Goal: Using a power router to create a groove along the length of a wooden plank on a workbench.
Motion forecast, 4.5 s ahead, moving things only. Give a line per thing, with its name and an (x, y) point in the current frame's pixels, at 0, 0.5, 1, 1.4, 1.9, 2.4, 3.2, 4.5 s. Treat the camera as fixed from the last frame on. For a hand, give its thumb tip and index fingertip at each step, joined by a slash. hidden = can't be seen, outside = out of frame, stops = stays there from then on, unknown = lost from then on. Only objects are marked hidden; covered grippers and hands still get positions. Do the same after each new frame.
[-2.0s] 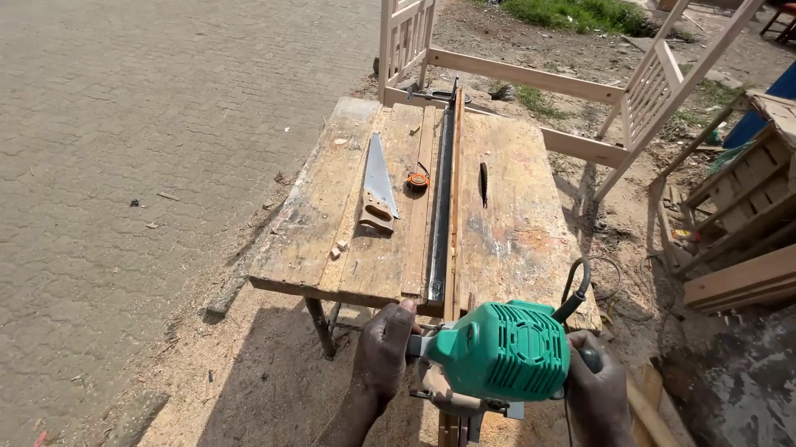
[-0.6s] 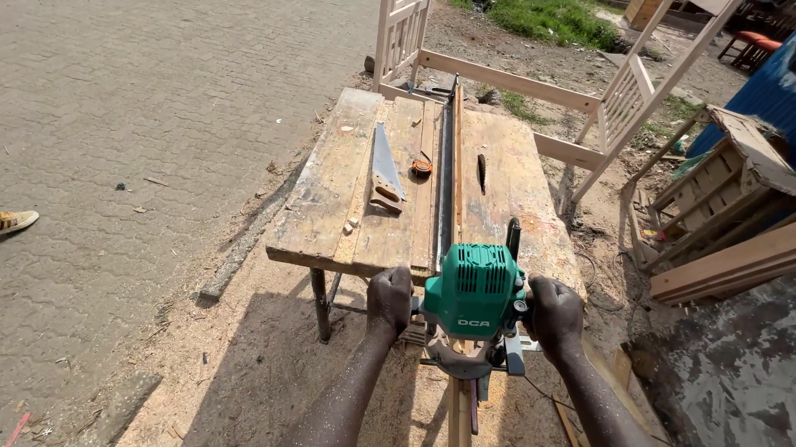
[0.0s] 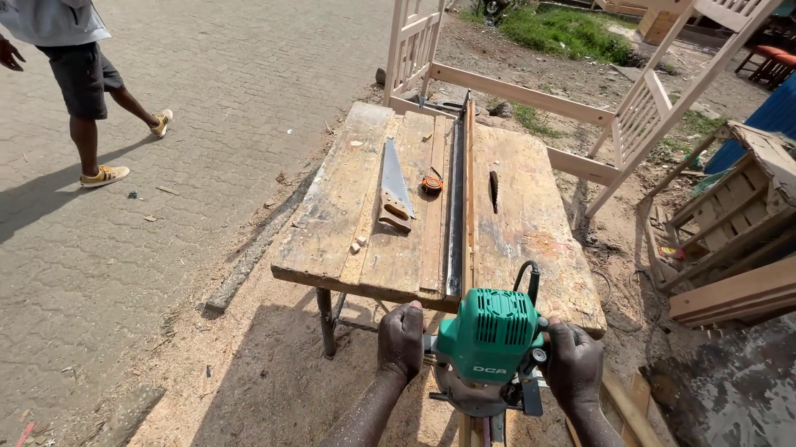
green DCA power router: (490, 348) (487, 308) (483, 238) (482, 211) (486, 253) (497, 331) (487, 261) (487, 197)
left hand: (414, 301)/(417, 332) (419, 269)/(422, 295) (427, 210)/(432, 232) (430, 187)/(429, 207) (425, 223)/(425, 246) (415, 295)/(411, 321) (426, 229)/(424, 252) (435, 172)/(440, 191)
right hand: (555, 320)/(541, 339) (545, 288)/(538, 307) (528, 220)/(522, 237) (524, 192)/(519, 212) (533, 231)/(526, 255) (556, 317)/(563, 325) (539, 242)/(532, 263) (524, 181)/(519, 199)

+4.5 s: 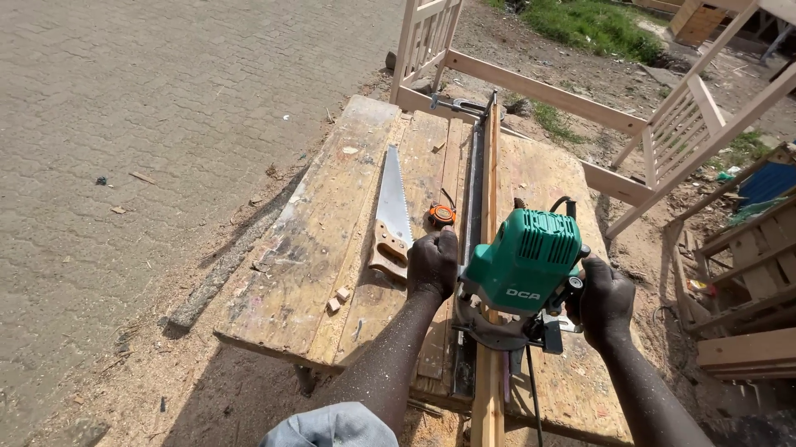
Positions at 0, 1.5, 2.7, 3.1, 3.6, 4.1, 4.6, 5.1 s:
green DCA power router: (522, 273) outside (525, 380) (524, 358) (520, 330) (519, 307) (518, 291) (520, 266)
left hand: (446, 228)/(452, 252) outside (429, 319)/(438, 356) (430, 303)/(437, 337) (435, 282)/(440, 313) (438, 261)/(445, 289) (440, 247)/(447, 272) (445, 224)/(449, 248)
right hand: (582, 257)/(572, 281) outside (604, 353)/(592, 383) (595, 346)/(583, 361) (594, 317)/(584, 332) (587, 291)/(577, 309) (581, 277)/(571, 296) (578, 251)/(569, 274)

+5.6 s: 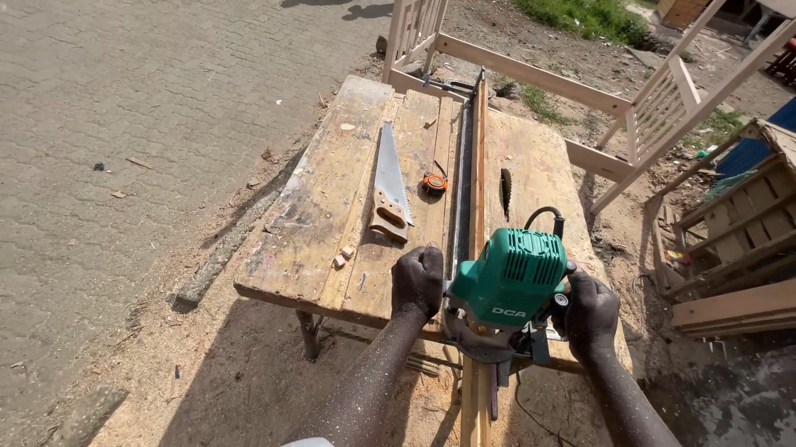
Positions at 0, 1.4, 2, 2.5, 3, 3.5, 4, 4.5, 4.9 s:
green DCA power router: (510, 289) outside outside outside outside outside outside (521, 406) outside
left hand: (431, 247)/(437, 269) outside outside (397, 443)/outside outside outside outside (420, 349)/(426, 380) (418, 428)/outside
right hand: (570, 268)/(562, 293) outside outside outside outside outside outside (599, 377)/(586, 404) outside

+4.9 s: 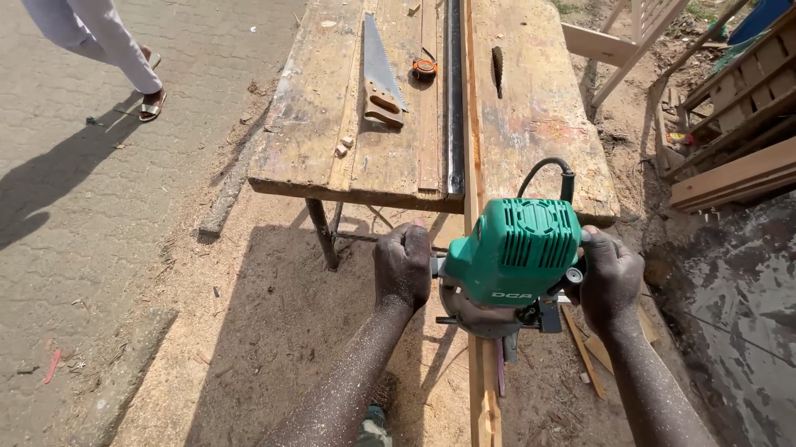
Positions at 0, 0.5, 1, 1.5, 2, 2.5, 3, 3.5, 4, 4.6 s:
green DCA power router: (512, 263) outside outside (508, 321) outside outside (504, 308) (505, 259) outside outside
left hand: (419, 224)/(424, 254) outside (399, 419)/outside (406, 284)/(417, 315) (393, 441)/outside (397, 395)/(406, 428) (406, 270)/(418, 301) (412, 222)/(425, 252) (398, 424)/outside (397, 442)/outside
right hand: (583, 227)/(571, 258) outside (631, 442)/outside (584, 281)/(577, 304) outside (621, 415)/outside (583, 272)/(571, 307) (580, 226)/(567, 253) outside outside

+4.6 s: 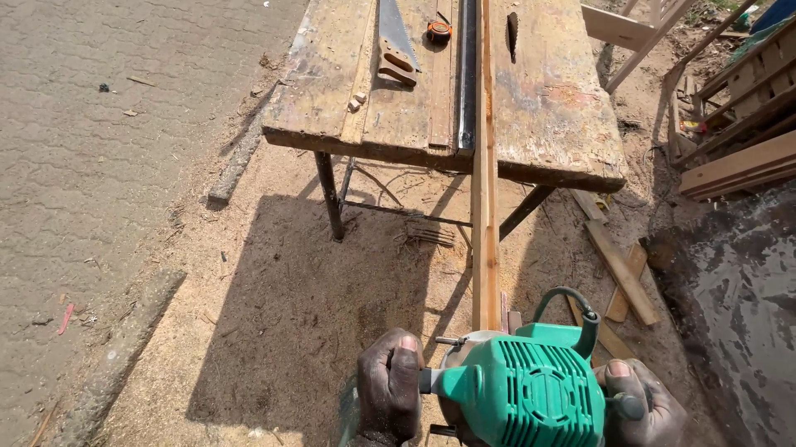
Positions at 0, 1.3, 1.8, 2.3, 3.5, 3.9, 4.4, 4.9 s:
green DCA power router: (522, 395) (520, 321) (515, 186) (525, 242) (514, 180) (532, 324) (520, 305) (515, 239)
left hand: (404, 338)/(413, 373) (408, 271)/(420, 306) (428, 148)/(426, 183) (429, 192)/(436, 225) (427, 139)/(435, 170) (419, 268)/(417, 303) (416, 258)/(420, 291) (422, 197)/(435, 231)
right hand: (614, 362)/(594, 387) (622, 289)/(599, 294) (589, 166)/(575, 188) (596, 210)/(583, 241) (584, 153)/(576, 180) (627, 297)/(632, 342) (609, 279)/(601, 312) (589, 211)/(578, 237)

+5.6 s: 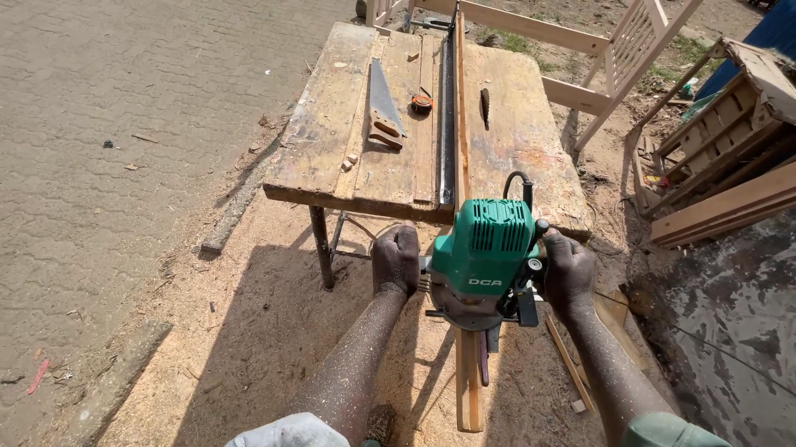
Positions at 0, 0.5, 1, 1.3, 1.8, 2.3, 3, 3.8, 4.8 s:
green DCA power router: (484, 258) (501, 411) (488, 293) (481, 229) (480, 198) (479, 178) (479, 161) (480, 199) (500, 350)
left hand: (406, 224)/(414, 250) (392, 354)/(393, 390) (401, 252)/(411, 284) (408, 195)/(415, 222) (411, 170)/(421, 195) (415, 150)/(425, 175) (418, 137)/(427, 161) (415, 169)/(420, 191) (399, 310)/(397, 344)
right hand: (548, 231)/(541, 256) (589, 378)/(571, 402) (558, 260)/(545, 287) (544, 202)/(536, 225) (537, 176)/(529, 199) (533, 160)/(525, 180) (527, 141)/(521, 165) (533, 176)/(527, 197) (580, 324)/(572, 347)

